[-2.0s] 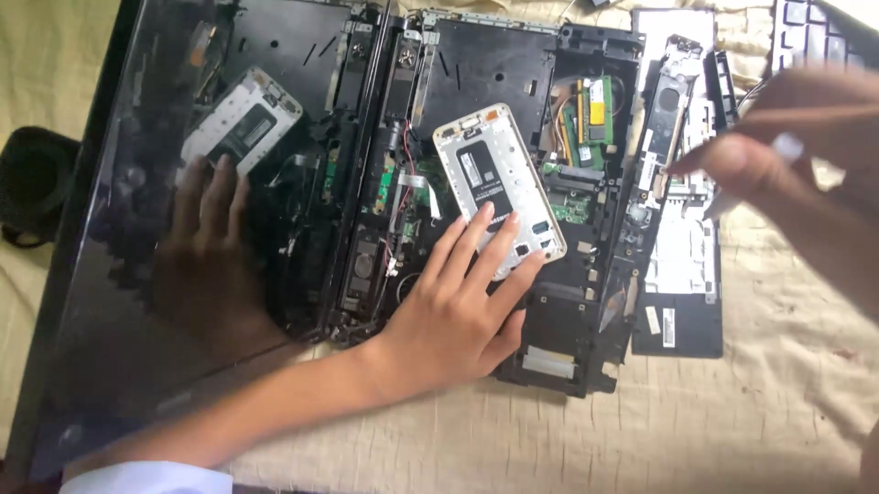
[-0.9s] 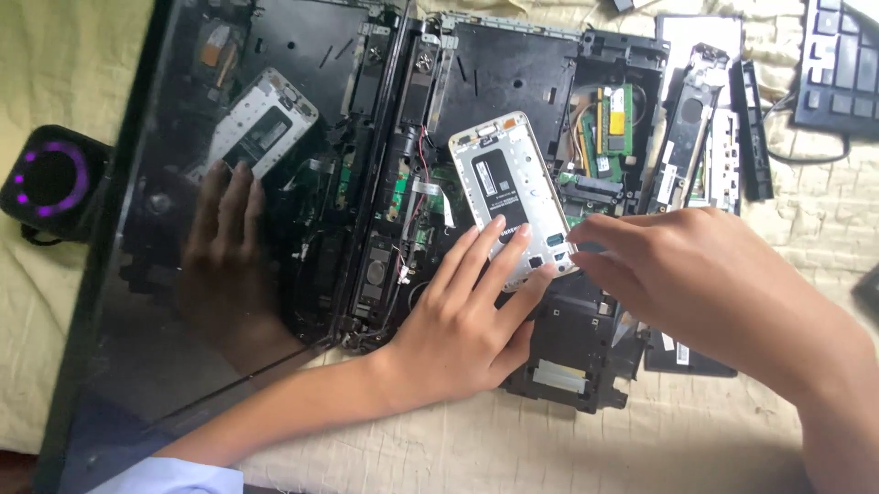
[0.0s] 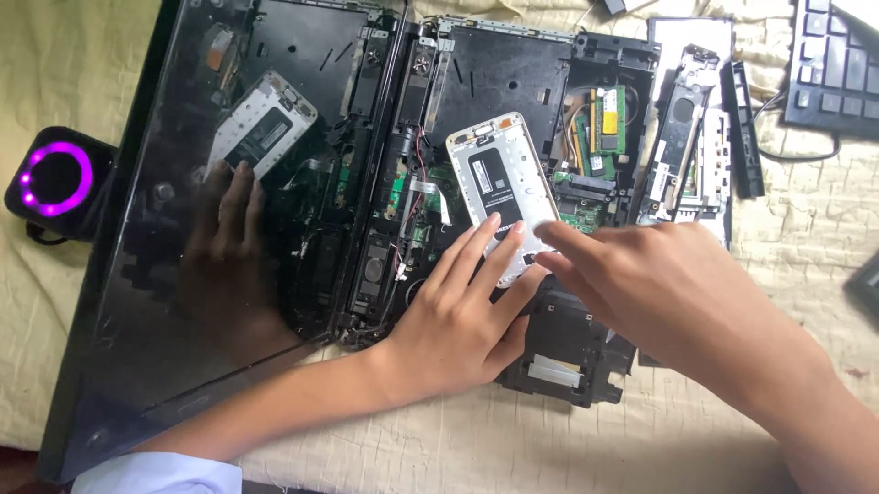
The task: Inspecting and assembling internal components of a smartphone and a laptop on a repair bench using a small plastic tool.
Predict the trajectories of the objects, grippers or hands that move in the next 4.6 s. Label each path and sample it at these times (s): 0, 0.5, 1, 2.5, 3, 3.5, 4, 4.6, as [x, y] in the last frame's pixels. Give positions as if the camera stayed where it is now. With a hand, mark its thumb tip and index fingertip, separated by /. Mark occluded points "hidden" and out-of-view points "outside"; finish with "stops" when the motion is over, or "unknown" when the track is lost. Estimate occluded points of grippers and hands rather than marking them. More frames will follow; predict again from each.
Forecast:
left hand: [526, 312]/[541, 264] [524, 312]/[542, 264] [530, 313]/[537, 250] [522, 308]/[531, 253] [520, 295]/[517, 220] [517, 296]/[517, 226] stops
right hand: [555, 273]/[546, 232] [575, 280]/[538, 220] [573, 272]/[562, 227] [553, 237]/[560, 229] [551, 235]/[535, 210] [554, 242]/[537, 208] [548, 237]/[534, 212] [549, 219]/[536, 204]

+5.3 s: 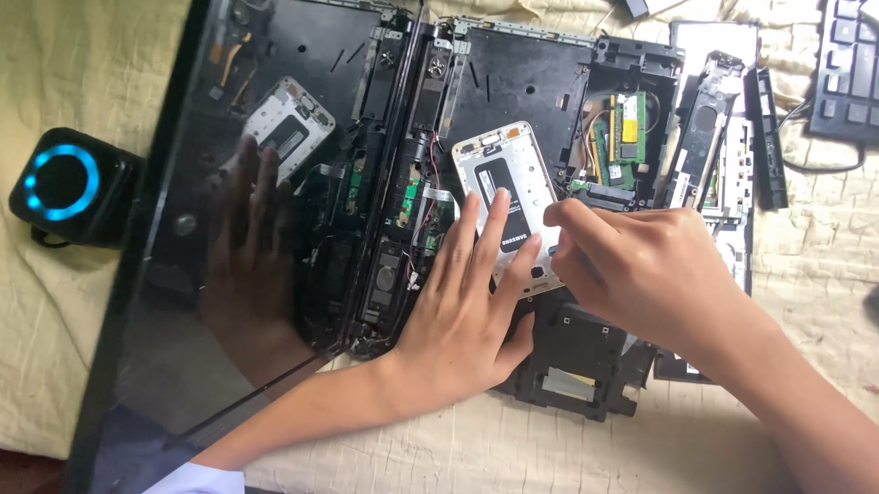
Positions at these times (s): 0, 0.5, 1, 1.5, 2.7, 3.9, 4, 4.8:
left hand: [529, 307]/[538, 233] [533, 310]/[540, 239] [531, 291]/[539, 232] [530, 288]/[538, 231] [530, 286]/[540, 230] [532, 311]/[547, 251] stops

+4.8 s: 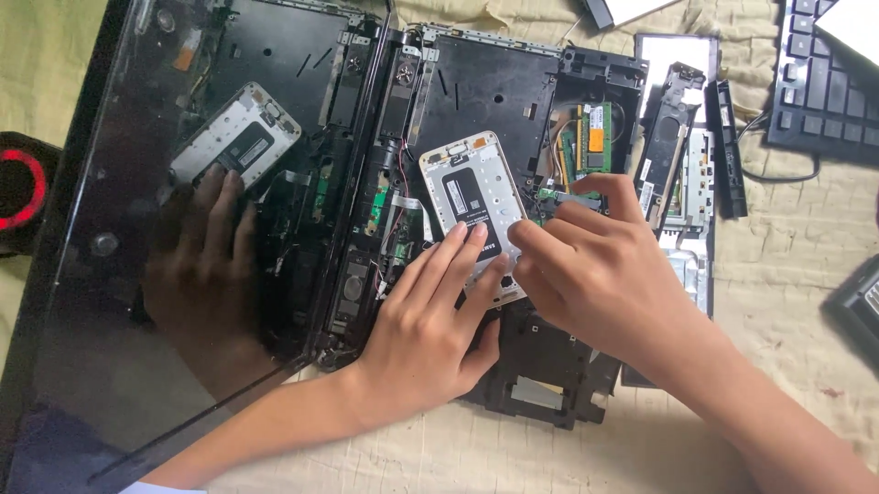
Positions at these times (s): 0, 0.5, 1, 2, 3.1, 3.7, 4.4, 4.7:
silver phone frame with Samsung battery: [478, 221] [478, 220] [478, 220] [483, 217] [486, 215] [483, 216] [492, 206] [498, 204]
small gray screwdriver tool: [574, 200] [572, 200] [563, 198] hidden [641, 256] [670, 271] stops
left hand: [495, 316]/[506, 259] [494, 316]/[505, 258] [494, 316]/[503, 260] [490, 311]/[495, 242] [500, 312]/[466, 223] [503, 307]/[447, 233] [505, 317]/[482, 243] [504, 316]/[482, 247]
right hand: [523, 242]/[530, 256] [521, 243]/[529, 255] [524, 241]/[531, 255] [531, 293]/[525, 285] [594, 263]/[639, 275] [467, 270]/[519, 193] [480, 284]/[518, 172] [499, 275]/[538, 164]

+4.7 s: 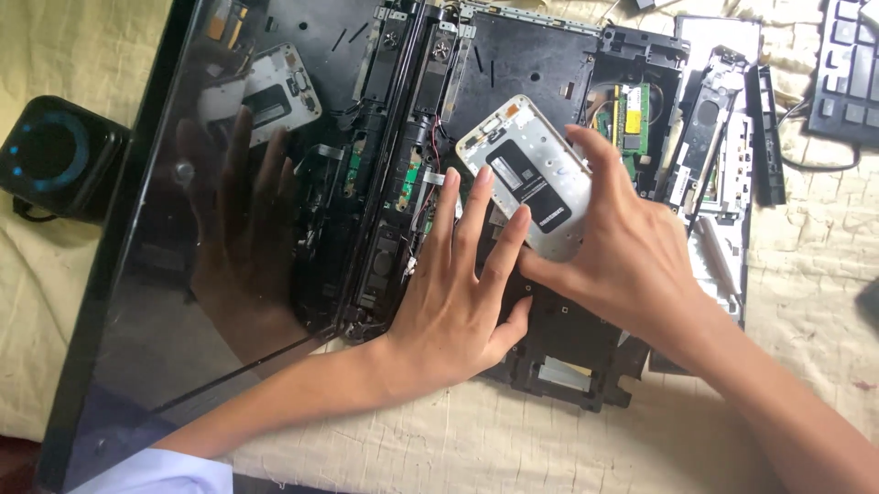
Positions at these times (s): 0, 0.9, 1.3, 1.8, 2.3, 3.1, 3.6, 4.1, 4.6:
silver phone frame with Samsung battery: [533, 178] hidden hidden hidden [537, 254] [552, 267] [557, 278] [530, 234] hidden
pale pink phone back cover: hidden [554, 247] [550, 229] [549, 266] [544, 272] [555, 278] [560, 292] [529, 262] [528, 252]
left hand: [532, 295]/[521, 215] [479, 265]/[458, 169] [486, 259]/[465, 172] [469, 240]/[516, 231] [464, 271]/[519, 249] [472, 307]/[535, 264] [476, 314]/[541, 274] [438, 232]/[501, 229] [421, 211]/[482, 212]
right hand: [529, 252]/[574, 139] [584, 240]/[576, 193] [560, 308]/[556, 183] [540, 299]/[553, 224] [538, 278]/[571, 249] [545, 277]/[583, 267] [563, 290]/[591, 295] [528, 299]/[551, 253] [509, 293]/[529, 235]

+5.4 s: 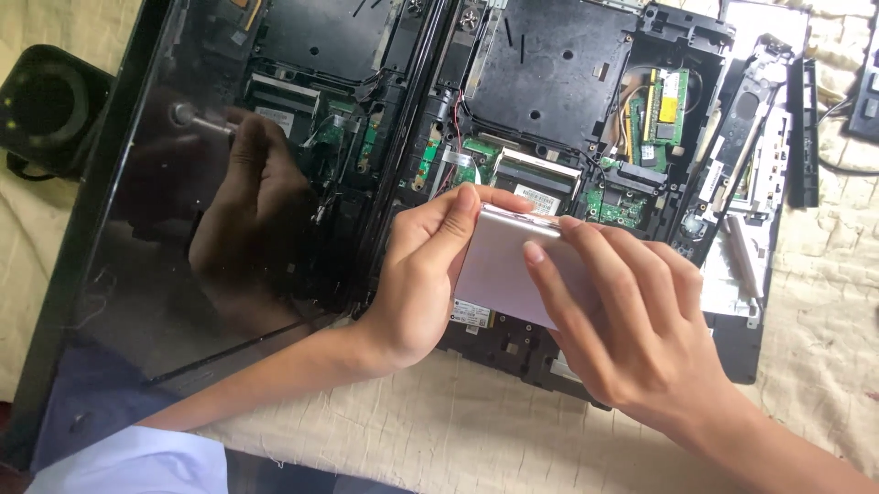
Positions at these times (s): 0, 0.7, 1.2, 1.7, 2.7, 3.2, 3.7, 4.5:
silver phone frame with Samsung battery: hidden [572, 239] [577, 240] [578, 240] [577, 232] [577, 223] [584, 243] [636, 370]
pale pink phone back cover: [556, 274] [569, 278] [571, 279] [573, 279] [570, 281] [580, 278] [580, 295] [642, 333]
left hand: [469, 191]/[523, 216] [477, 196]/[521, 218] [475, 204]/[519, 226] [465, 206]/[509, 223] [463, 204]/[513, 207] [468, 206]/[519, 195] [475, 211]/[517, 184] [500, 246]/[562, 268]
right hand: [556, 301]/[536, 247] [547, 291]/[527, 261] [525, 304]/[515, 272] [534, 307]/[504, 298] [543, 322]/[567, 241] [611, 313]/[562, 249] [615, 344]/[568, 280] [730, 395]/[653, 206]

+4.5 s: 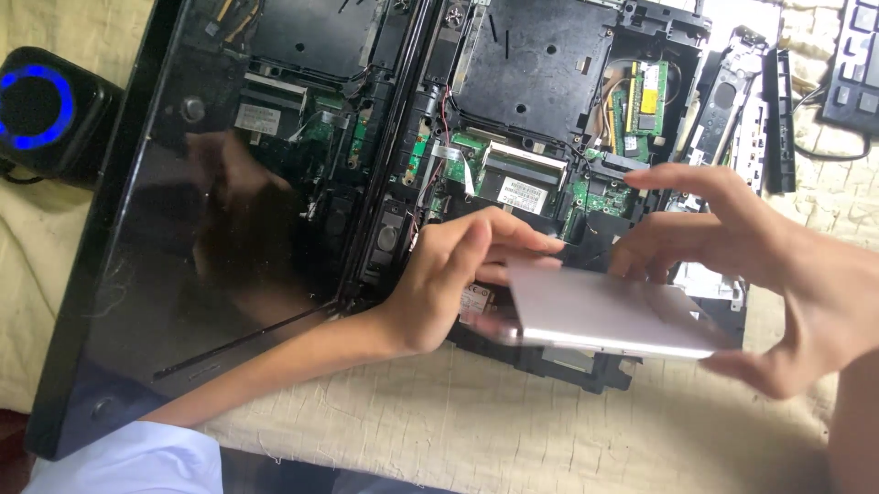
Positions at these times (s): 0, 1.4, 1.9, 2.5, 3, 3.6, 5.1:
silver phone frame with Samsung battery: [611, 343] [572, 352] stops
pale pink phone back cover: [615, 307] [597, 266] [596, 269] [597, 273] [588, 261] [581, 255] [581, 253]
left hand: [477, 225]/[540, 250] [538, 273]/[537, 265] [538, 275]/[533, 273] [536, 279]/[526, 276] [528, 259]/[540, 244] [524, 255]/[524, 254] [525, 253]/[515, 259]
right hand: [700, 364]/[624, 188] [601, 269]/[574, 219] [600, 261]/[572, 226] [598, 266]/[576, 240] [623, 263]/[600, 224] [615, 242]/[604, 221] [616, 232]/[600, 211]

